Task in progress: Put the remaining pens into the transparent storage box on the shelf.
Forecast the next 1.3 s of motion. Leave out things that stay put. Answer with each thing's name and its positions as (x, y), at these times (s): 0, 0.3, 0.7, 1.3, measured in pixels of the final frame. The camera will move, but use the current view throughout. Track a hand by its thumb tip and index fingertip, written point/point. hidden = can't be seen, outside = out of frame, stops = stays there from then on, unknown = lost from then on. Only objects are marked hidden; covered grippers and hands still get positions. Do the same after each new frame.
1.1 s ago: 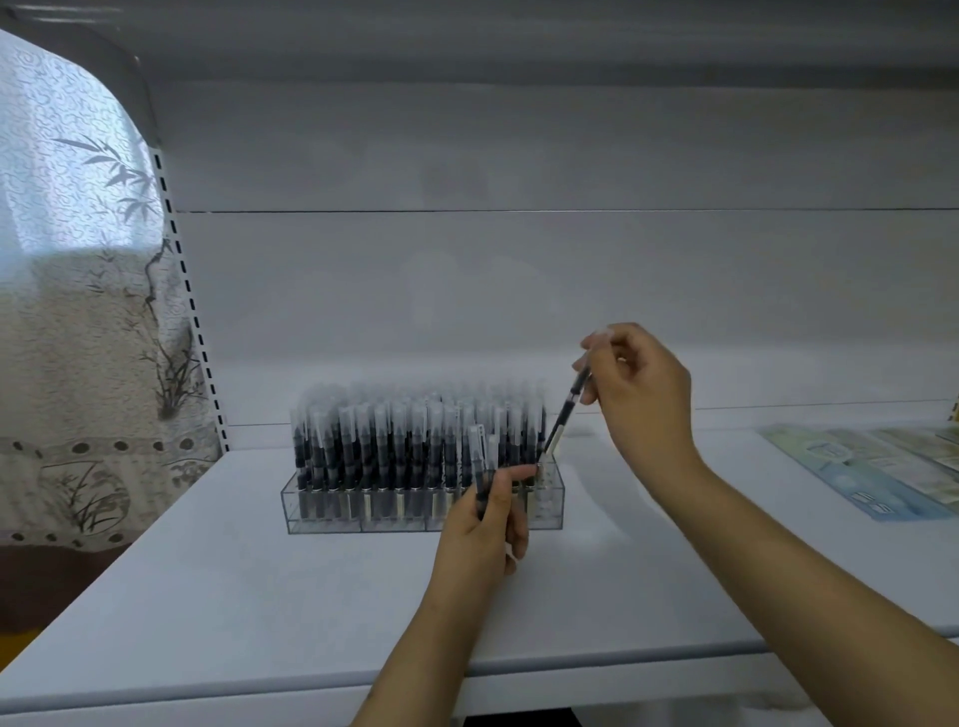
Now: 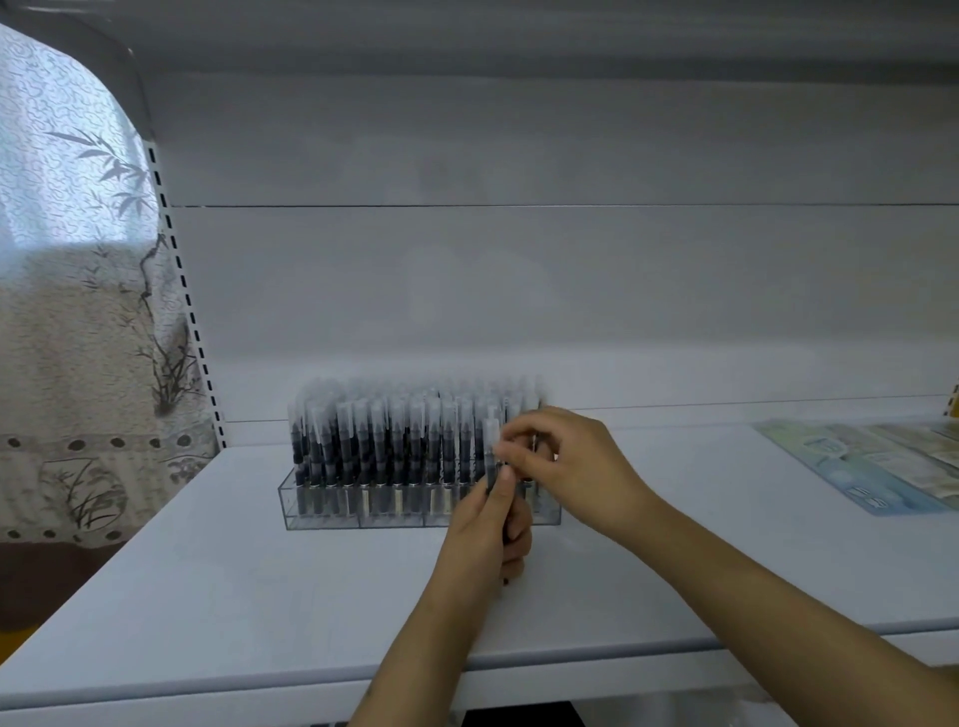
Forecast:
black pen with clear cap: (493, 480) (532, 444) (550, 429) hidden
black pen with clear cap: (502, 513) (494, 488) (493, 474) (514, 467)
left hand: (510, 464)/(526, 509) (509, 469)/(539, 475) (506, 466)/(535, 499) (519, 477)/(525, 491)
right hand: (495, 446)/(498, 445) (556, 374)/(564, 380) (556, 379)/(566, 387) (533, 437)/(541, 436)

